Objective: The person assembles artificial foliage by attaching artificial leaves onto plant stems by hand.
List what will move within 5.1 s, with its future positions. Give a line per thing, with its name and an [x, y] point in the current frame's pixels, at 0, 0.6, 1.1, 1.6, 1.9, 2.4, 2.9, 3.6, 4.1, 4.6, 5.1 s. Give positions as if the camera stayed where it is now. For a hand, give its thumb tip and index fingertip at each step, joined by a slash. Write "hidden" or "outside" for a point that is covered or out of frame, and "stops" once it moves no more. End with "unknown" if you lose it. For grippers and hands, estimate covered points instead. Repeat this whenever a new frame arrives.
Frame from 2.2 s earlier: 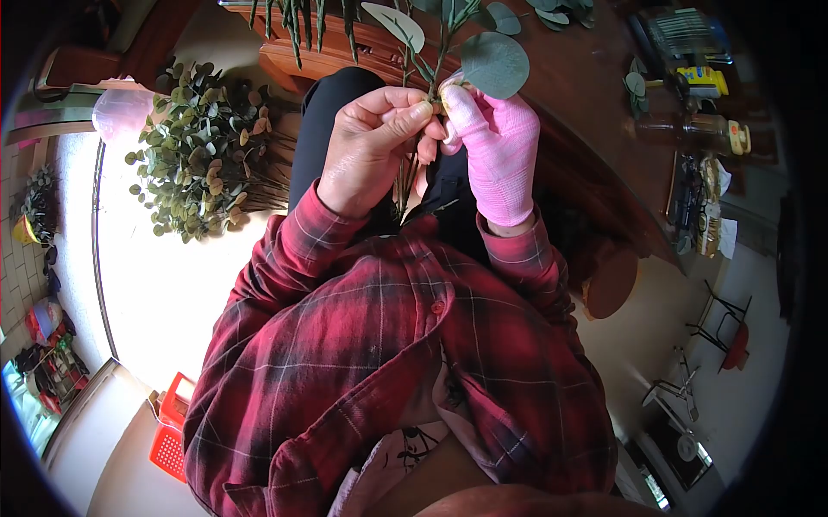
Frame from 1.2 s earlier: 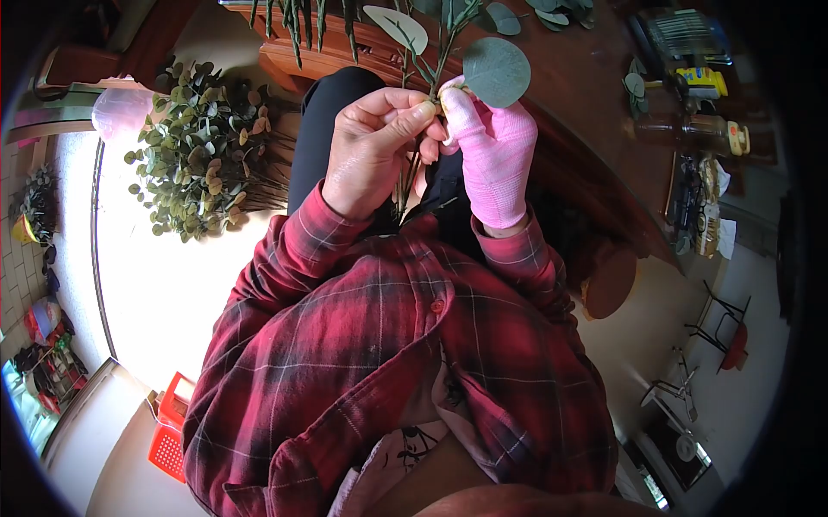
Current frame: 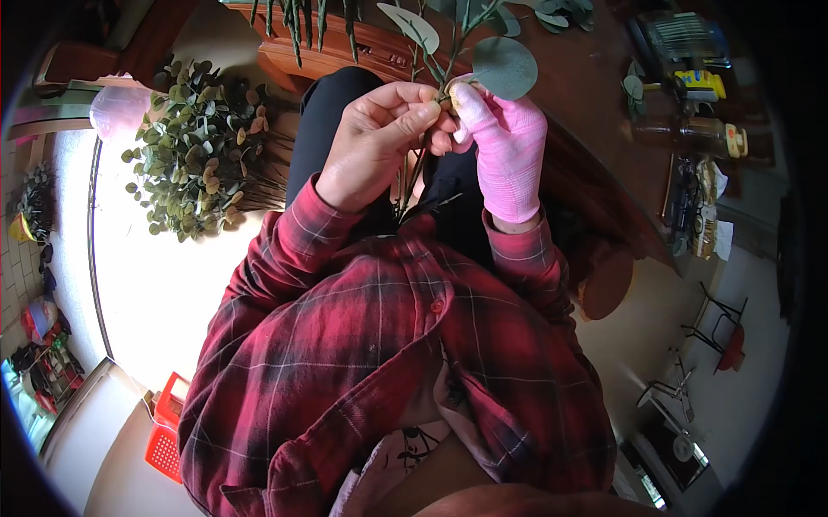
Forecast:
artificial eucalyptus branch: [442, 84] [439, 85] [441, 88] [443, 91] [443, 91] [445, 91] [446, 94] [442, 92] [441, 91] [432, 90] [395, 66]
round green artificial leaf: [505, 67] [497, 60] [499, 64] [503, 74] [504, 76] [505, 79] [508, 70] [504, 67] [513, 76] [533, 70] [568, 36]
left hand: [428, 103]/[441, 101] [422, 103]/[435, 104] [426, 104]/[438, 110] [427, 106]/[439, 110] [429, 105]/[441, 110] [428, 107]/[442, 110] [434, 103]/[442, 116] [428, 98]/[440, 114] [430, 100]/[438, 116] [417, 95]/[429, 108] [379, 77]/[391, 87]
right hand: [459, 95]/[455, 87] [459, 89]/[453, 89] [455, 95]/[451, 95] [454, 97]/[450, 97] [457, 96]/[449, 97] [459, 100]/[451, 98] [481, 101]/[467, 94] [470, 97]/[462, 90] [484, 90]/[469, 89] [513, 90]/[496, 87] [558, 58]/[566, 65]

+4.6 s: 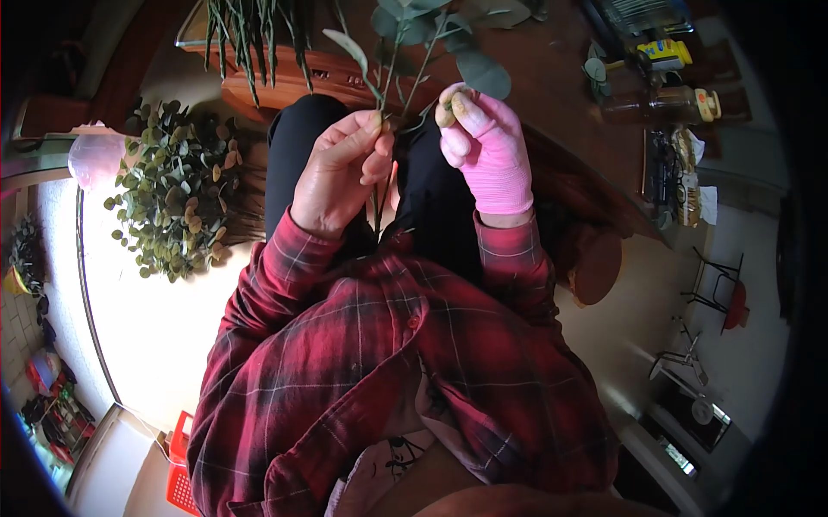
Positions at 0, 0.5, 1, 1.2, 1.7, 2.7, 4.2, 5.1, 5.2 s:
artificial eucalyptus branch: [384, 112] [344, 95] [338, 92] [338, 92] [341, 95] [360, 91] [378, 105] stops
round green artificial leaf: [484, 74] [521, 29] [481, 23] [481, 23] hidden hidden hidden hidden hidden
round green artificial leaf: hidden hidden hidden hidden hidden [491, 10] [433, 65] [437, 69] [438, 69]
left hand: [370, 120]/[383, 131] [330, 109]/[342, 117] [324, 109]/[337, 114] [326, 109]/[339, 114] [330, 109]/[344, 114] [348, 108]/[361, 111] [363, 122]/[376, 120] stops
right hand: [465, 99]/[448, 98] [513, 54]/[523, 60] [524, 24]/[530, 19] [498, 20]/[491, 4] outside [490, 45]/[483, 46] [400, 95]/[400, 89] [401, 100]/[397, 97] [400, 103]/[398, 99]

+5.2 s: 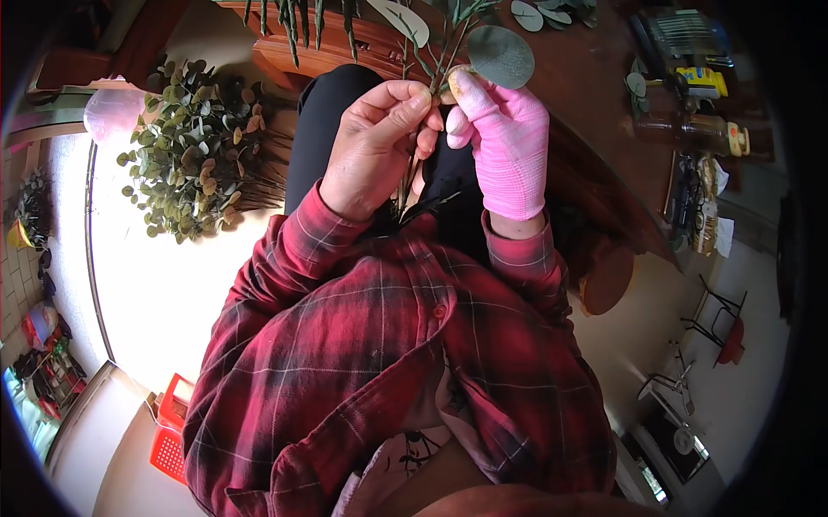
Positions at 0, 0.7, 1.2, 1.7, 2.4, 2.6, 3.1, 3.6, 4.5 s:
left hand: [415, 95]/[433, 96] [417, 96]/[431, 101] [416, 96]/[433, 101] [421, 100]/[435, 105] [422, 102]/[436, 111] [423, 96]/[436, 112] [421, 86]/[435, 92] [428, 82]/[438, 86] [431, 83]/[441, 87]

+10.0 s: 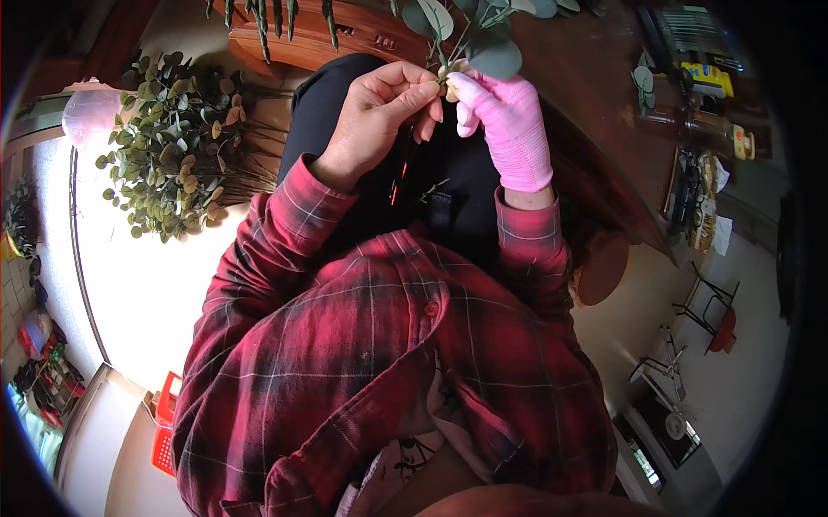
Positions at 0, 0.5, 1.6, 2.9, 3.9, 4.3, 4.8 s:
artificial eucalyptus branch: [444, 72] [440, 72] [441, 72] [438, 90] [484, 120] [489, 142] [493, 152]
round green artificial leaf: [494, 56] [498, 67] [493, 70] [492, 62] [566, 119] stops
left hand: [429, 84]/[435, 92] [427, 83]/[435, 89] [431, 81]/[437, 88] [426, 128]/[428, 117] [464, 154]/[470, 144] [467, 170]/[472, 155] [474, 180]/[480, 163]
right hand: [459, 79]/[452, 85] [455, 79]/[448, 77] [451, 82]/[449, 79] [475, 101]/[463, 93] [503, 137]/[496, 119] [507, 151]/[495, 143] [521, 163]/[496, 146]

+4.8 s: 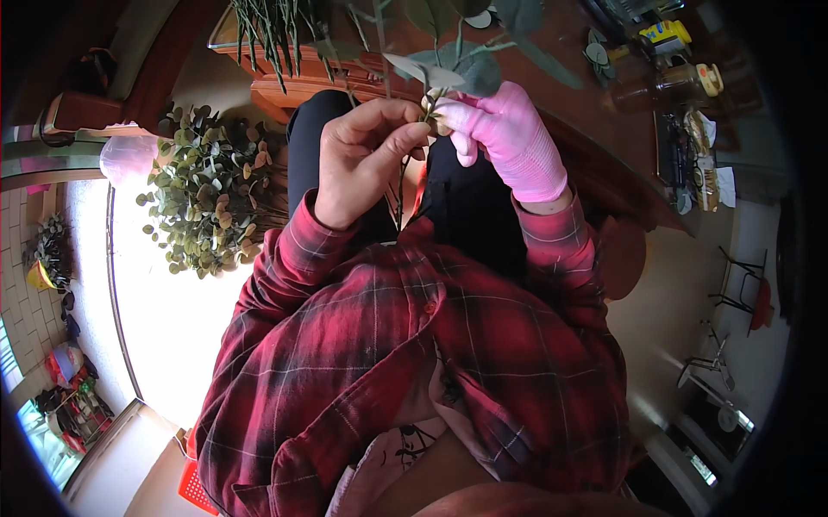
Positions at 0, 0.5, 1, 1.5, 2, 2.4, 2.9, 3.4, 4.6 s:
artificial eucalyptus branch: [428, 110] [420, 90] [419, 85] [427, 88] [420, 77] [423, 73] [440, 76] [435, 74] [434, 80]
round green artificial leaf: [471, 71] [478, 57] [474, 52] [484, 39] [473, 24] [463, 22] [478, 23] [477, 22] [473, 18]
small green artificial leaf: hidden hidden hidden hidden [602, 51] [602, 51] [601, 54] [599, 46] [556, 57]
left hand: [421, 131]/[424, 121] [404, 108]/[418, 107] [406, 101]/[417, 102] [408, 129]/[424, 118] [415, 112]/[427, 109] [416, 104]/[423, 103] [432, 100]/[439, 99] stops
right hand: [446, 110]/[431, 108] [442, 95]/[433, 90] [435, 89]/[430, 86] [443, 70]/[434, 65] [460, 62]/[446, 57] [533, 98]/[523, 90] [603, 62]/[611, 67] [603, 65]/[612, 70] [538, 78]/[526, 70]

